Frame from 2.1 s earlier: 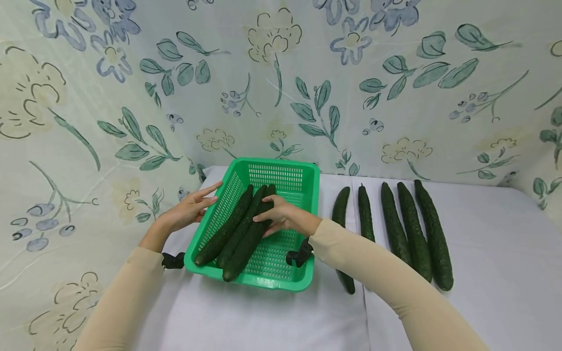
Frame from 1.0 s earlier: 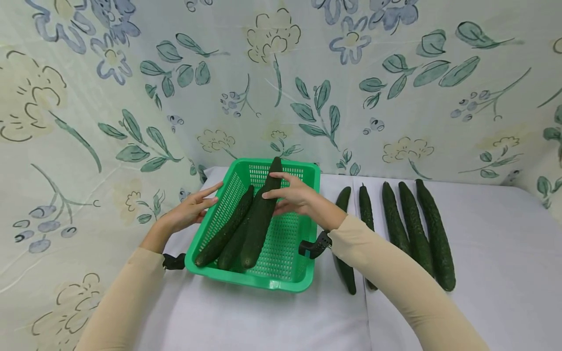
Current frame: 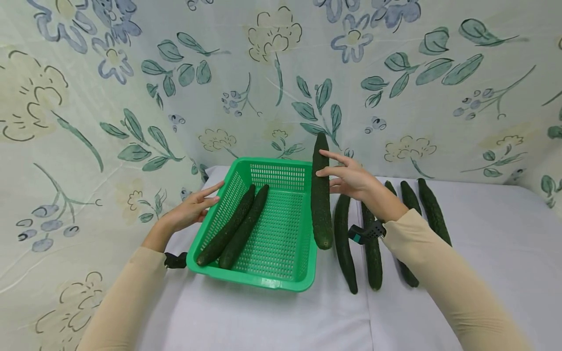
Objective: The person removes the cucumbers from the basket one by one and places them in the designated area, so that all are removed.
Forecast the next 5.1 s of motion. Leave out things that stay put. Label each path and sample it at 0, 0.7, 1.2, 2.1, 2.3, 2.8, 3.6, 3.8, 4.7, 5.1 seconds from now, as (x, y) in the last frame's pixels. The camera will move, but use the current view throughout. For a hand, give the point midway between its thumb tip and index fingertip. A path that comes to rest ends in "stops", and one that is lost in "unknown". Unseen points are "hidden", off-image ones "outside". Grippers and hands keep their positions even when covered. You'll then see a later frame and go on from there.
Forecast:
dark green cucumber: (321, 193) (353, 191) (377, 192) (416, 201) (428, 205) (453, 219) (473, 234) (474, 236) (470, 238) (468, 240)
right hand: (324, 161) (355, 161) (380, 162) (420, 171) (429, 173) (455, 187) (479, 203) (478, 204) (471, 206) (466, 206)

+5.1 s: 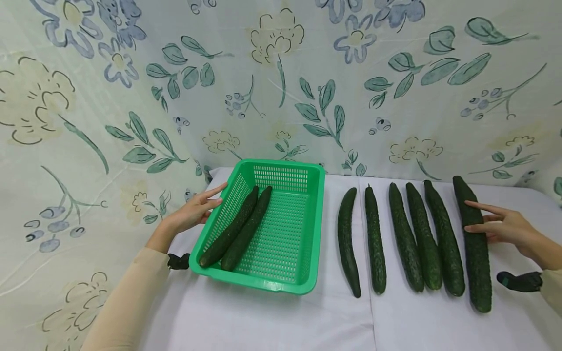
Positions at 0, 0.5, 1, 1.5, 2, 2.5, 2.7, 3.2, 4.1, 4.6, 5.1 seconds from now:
right hand: (474, 209) (467, 210) (466, 211) (468, 209) (477, 198) (455, 182) (439, 179) (402, 169) (332, 161) (298, 173) (273, 185)

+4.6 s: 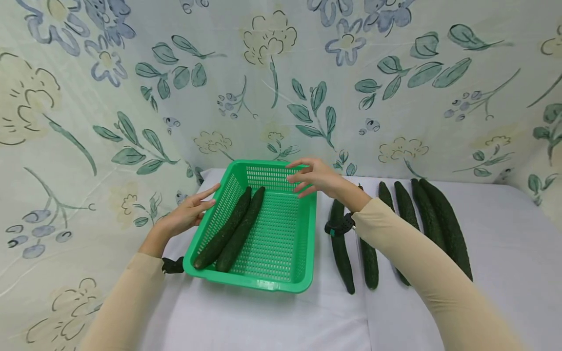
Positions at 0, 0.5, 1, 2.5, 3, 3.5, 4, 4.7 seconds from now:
dark green cucumber: (241, 230) (241, 230) (241, 230) (240, 230) (240, 230) (237, 227) (241, 220) (273, 207)
right hand: (292, 173) (267, 185) (256, 194) (246, 213) (246, 210) (244, 202) (245, 193) (272, 177)

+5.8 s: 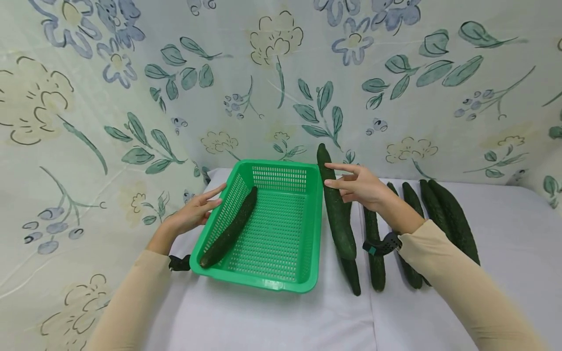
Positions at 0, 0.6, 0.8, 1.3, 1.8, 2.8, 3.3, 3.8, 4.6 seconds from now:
dark green cucumber: (336, 204) (367, 206) (379, 206) (408, 210) (429, 214) (488, 228) (501, 242) (505, 248) (501, 251)
right hand: (331, 173) (365, 174) (376, 174) (405, 179) (427, 183) (487, 197) (501, 210) (502, 215) (498, 218)

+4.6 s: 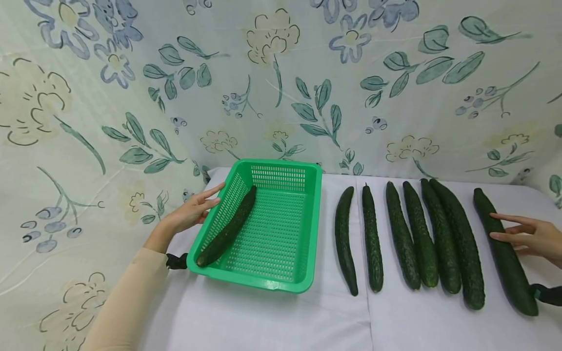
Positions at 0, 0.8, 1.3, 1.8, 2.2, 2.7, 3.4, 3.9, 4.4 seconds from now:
right hand: (501, 218) (496, 218) (509, 210) (482, 191) (440, 176) (380, 161) (335, 159) (302, 164) (274, 174)

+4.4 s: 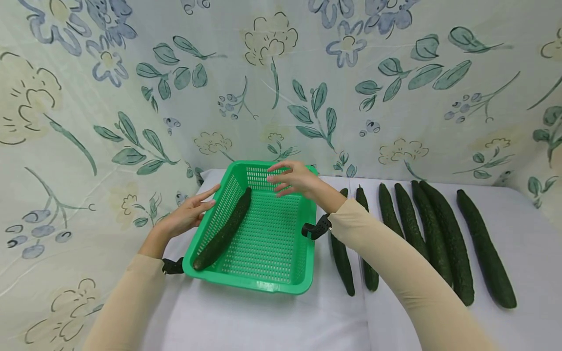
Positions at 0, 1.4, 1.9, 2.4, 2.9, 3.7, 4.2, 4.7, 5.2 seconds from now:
dark green cucumber: (225, 232) (225, 232) (225, 232) (225, 230) (233, 225) (269, 213) (303, 209) (328, 213) (352, 216)
right hand: (272, 175) (237, 205) (234, 210) (235, 206) (242, 198) (268, 178) (299, 174) (321, 177) (345, 178)

